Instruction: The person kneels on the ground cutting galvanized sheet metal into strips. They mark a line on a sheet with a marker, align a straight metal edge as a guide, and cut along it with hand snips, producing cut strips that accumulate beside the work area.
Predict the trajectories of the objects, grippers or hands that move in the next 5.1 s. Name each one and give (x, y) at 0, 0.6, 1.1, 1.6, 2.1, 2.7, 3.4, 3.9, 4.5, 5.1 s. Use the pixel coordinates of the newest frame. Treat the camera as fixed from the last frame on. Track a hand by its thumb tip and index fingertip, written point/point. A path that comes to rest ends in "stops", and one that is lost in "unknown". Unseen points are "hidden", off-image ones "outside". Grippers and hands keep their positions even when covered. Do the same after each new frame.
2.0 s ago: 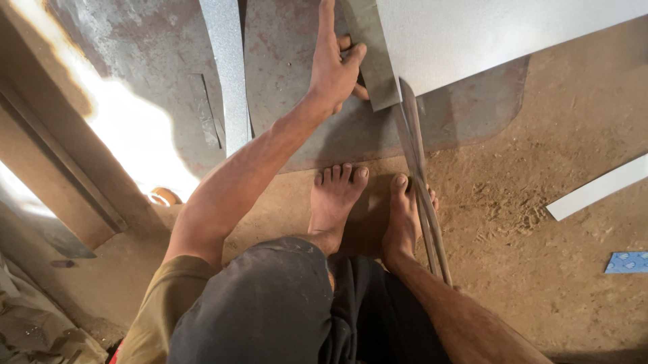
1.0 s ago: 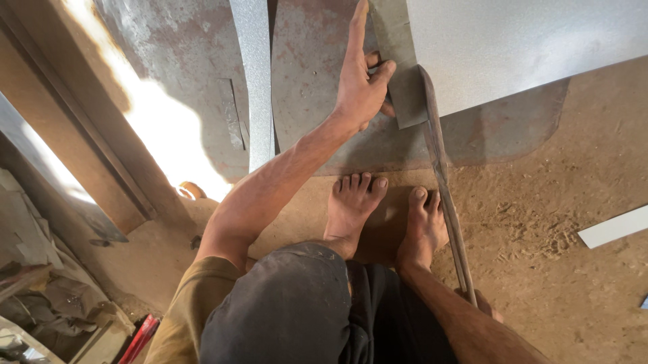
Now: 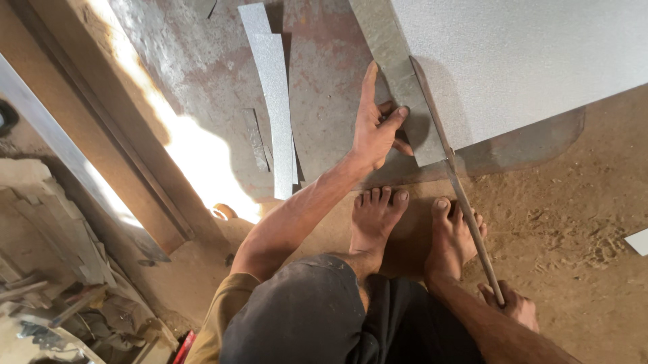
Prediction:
large metal hand shears: (449, 157) (443, 135) (446, 129) (433, 101) (415, 62) (470, 254) (470, 254) (470, 254) (470, 254) (445, 177)
dark metal template strip: (392, 61) (394, 77) (389, 62) (392, 74) (391, 71) (272, 76) (290, 102) (350, 106) (363, 110) (399, 82)
large galvanized metal sheet: (532, 56) (526, 54) (526, 47) (531, 48) (557, 31) (534, 80) (534, 70) (500, 73) (498, 74) (550, 53)
cut galvanized strip: hidden hidden (440, 175) (446, 188) (448, 189) (284, 136) (280, 112) stops
left hand: (404, 110)/(371, 64) (396, 111)/(363, 62) (386, 80)/(352, 39) (390, 90)/(356, 47) (391, 91)/(357, 49) (279, 120)/(262, 92) (299, 123)/(296, 110) (362, 128)/(318, 90) (373, 148)/(341, 110) (402, 111)/(366, 60)
right hand: (482, 288)/(493, 295) (485, 276)/(489, 254) (485, 258)/(495, 266) (481, 239)/(489, 237) (472, 212)/(482, 209) (497, 186)/(488, 194) (485, 155)/(474, 167) (397, 208)/(394, 160) (398, 196)/(392, 172) (452, 223)/(481, 206)

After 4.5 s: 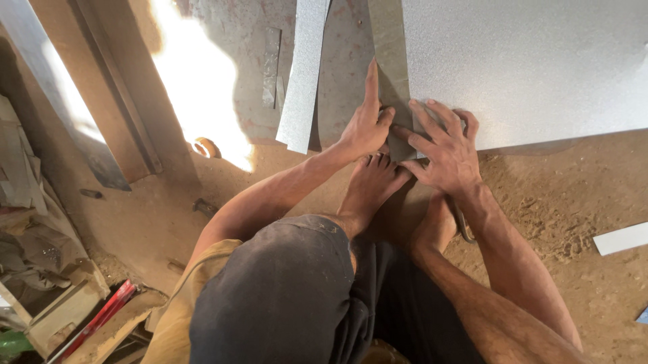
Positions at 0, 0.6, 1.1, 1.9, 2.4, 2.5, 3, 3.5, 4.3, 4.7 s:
large metal hand shears: (463, 224) (453, 154) (464, 135) (485, 133) (479, 137) (479, 137) (465, 139) (468, 120) (459, 94) (456, 100)
dark metal template strip: (392, 66) (442, 40) (482, 25) (479, 36) (476, 29) (475, 30) (467, 23) (459, 20) (452, 22) (448, 15)
large galvanized metal sheet: (532, 61) (589, 47) (551, 32) (556, 47) (559, 44) (561, 43) (533, 44) (561, 51) (549, 52) (534, 52)
left hand: (388, 111)/(368, 60) (435, 74)/(417, 7) outside outside/(465, 13) (466, 5)/outside (467, 4)/outside (459, 9)/outside (449, 48)/outside (447, 76)/(428, 12) (439, 20)/outside
right hand: (403, 164)/(404, 138) (445, 201)/(476, 189) (460, 254)/(465, 254) (468, 259)/(465, 251) (468, 260)/(469, 254) (470, 258)/(475, 249) (461, 253)/(462, 256) (464, 241)/(474, 227) (461, 232)/(478, 214) (460, 239)/(467, 242)

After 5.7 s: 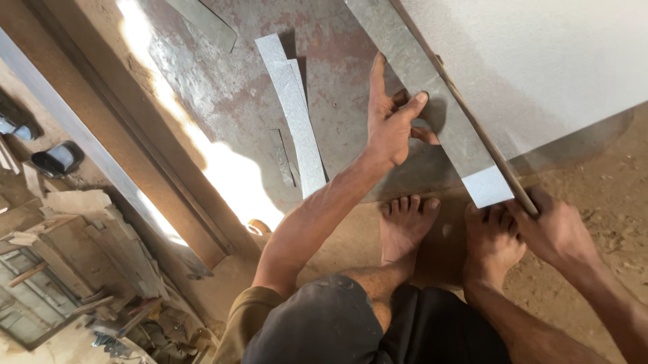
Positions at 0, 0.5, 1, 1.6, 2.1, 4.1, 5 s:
large metal hand shears: (439, 67) (413, 79) (409, 79) (409, 79) (409, 79) (503, 82) (500, 86)
dark metal template strip: (420, 76) (300, 106) (298, 92) (383, 111) (397, 107) hidden outside
large galvanized metal sheet: (542, 56) (546, 72) (555, 64) (537, 73) (537, 73) hidden outside
cut galvanized strip: (487, 187) (318, 161) (314, 169) (285, 122) stops
left hand: (421, 97)/(377, 56) (300, 140)/(284, 101) (317, 151)/(291, 131) (395, 145)/(362, 111) (397, 129)/(362, 96) unknown
right hand: (511, 205)/(522, 208) (478, 214)/(513, 209) (548, 123)/(542, 139) (460, 189)/(472, 191) (438, 183)/(426, 163) (544, 262)/(534, 257) (540, 257)/(540, 259)

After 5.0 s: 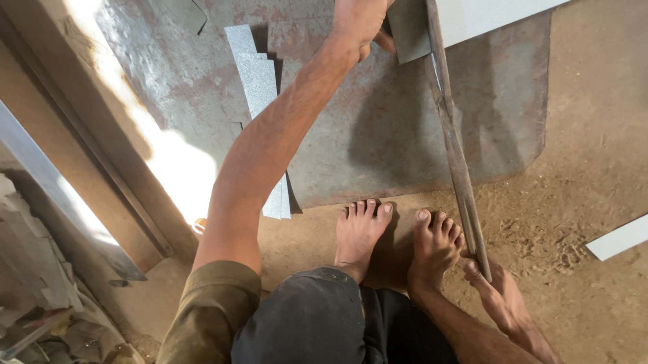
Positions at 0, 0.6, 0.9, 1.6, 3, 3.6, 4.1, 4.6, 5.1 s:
large metal hand shears: (447, 111) (438, 112) (433, 107) (430, 108) (415, 76) (451, 260) stops
dark metal template strip: (408, 27) (399, 34) (398, 30) (386, 34) (386, 59) (270, 104) (293, 116) (350, 104) (352, 104)
large galvanized metal sheet: (486, 15) (510, 31) (506, 29) (502, 47) (511, 48) (535, 43) (478, 59) (493, 56) (492, 67)
cut galvanized strip: hidden hidden hidden (422, 131) (438, 171) (272, 133) (266, 131) stops
left hand: outside/(386, 7) (393, 48)/outside (392, 48)/outside (381, 48)/outside (391, 92)/(355, 45) (283, 154)/(253, 125) (293, 143)/(290, 135) (358, 134)/(329, 97) (366, 148)/(337, 107)
right hand: (469, 262)/(468, 264) (467, 252)/(474, 239) (459, 250)/(465, 257) (464, 256)/(469, 249) (465, 215)/(476, 222) (497, 162)/(486, 171) (417, 195)/(417, 204) (390, 203)/(381, 173) (392, 201)/(385, 175)

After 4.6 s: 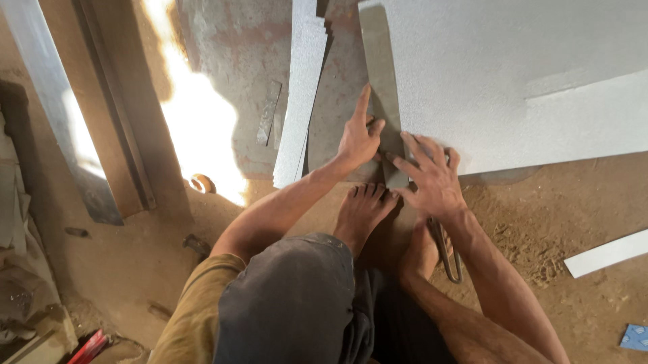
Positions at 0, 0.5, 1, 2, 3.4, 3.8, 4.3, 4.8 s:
large metal hand shears: (447, 248) (447, 248) (429, 163) (462, 182) (440, 185) (438, 165) (434, 171) (431, 151)
dark metal template strip: (383, 91) (384, 92) (443, 82) (446, 86) (432, 76) (429, 89) (424, 76) (422, 87)
large galvanized metal sheet: (516, 76) (513, 86) (561, 90) (549, 96) (530, 95) (530, 97) (518, 101) (510, 101)
cut galvanized strip: hidden hidden hidden hidden hidden hidden (443, 176) (448, 192)
left hand: (382, 122)/(364, 82) (385, 136)/(369, 92) (434, 88)/(419, 36) (437, 80)/(422, 34) (429, 110)/(409, 61) (429, 129)/(409, 80) (421, 94)/(398, 47) (422, 112)/(398, 67)
right hand: (397, 193)/(396, 161) (399, 191)/(398, 164) (431, 225)/(454, 224) (445, 247)/(459, 243) (449, 274)/(452, 287) (450, 266)/(460, 252) (449, 273)/(453, 283) (448, 250)/(454, 259)

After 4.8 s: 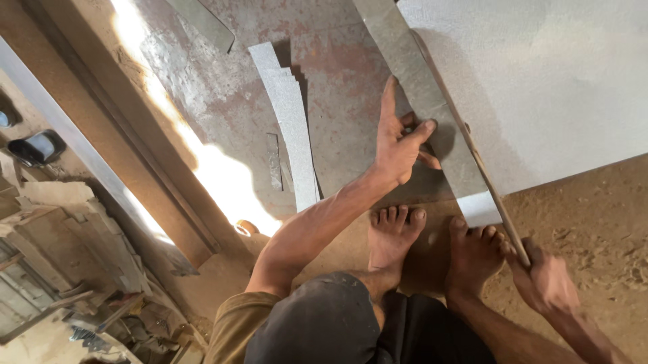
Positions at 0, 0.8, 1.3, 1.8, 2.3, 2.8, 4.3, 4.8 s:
large metal hand shears: (468, 134) (445, 140) (532, 237) (532, 237) (532, 237) (499, 219) (500, 186) (489, 182)
dark metal template strip: (422, 93) (332, 99) (288, 107) (383, 128) (393, 124) (408, 128) (451, 86) (442, 76)
large galvanized metal sheet: (542, 81) (567, 81) (590, 79) (534, 97) (530, 102) (549, 109) (587, 75) (567, 77)
cut galvanized strip: (479, 209) (359, 203) (304, 131) (299, 141) stops
left hand: (428, 123)/(389, 77) (338, 142)/(308, 97) (309, 156)/(281, 136) (391, 162)/(365, 128) (402, 157)/(367, 121) (413, 156)/(377, 106) (441, 85)/(403, 39) (437, 92)/(400, 37)
right hand: (507, 251)/(519, 257) (488, 260)/(513, 260) (536, 177)/(526, 187) (427, 231)/(435, 191) (423, 211)/(423, 190) (501, 254)/(539, 228) (473, 237)/(472, 227) (504, 293)/(508, 296)

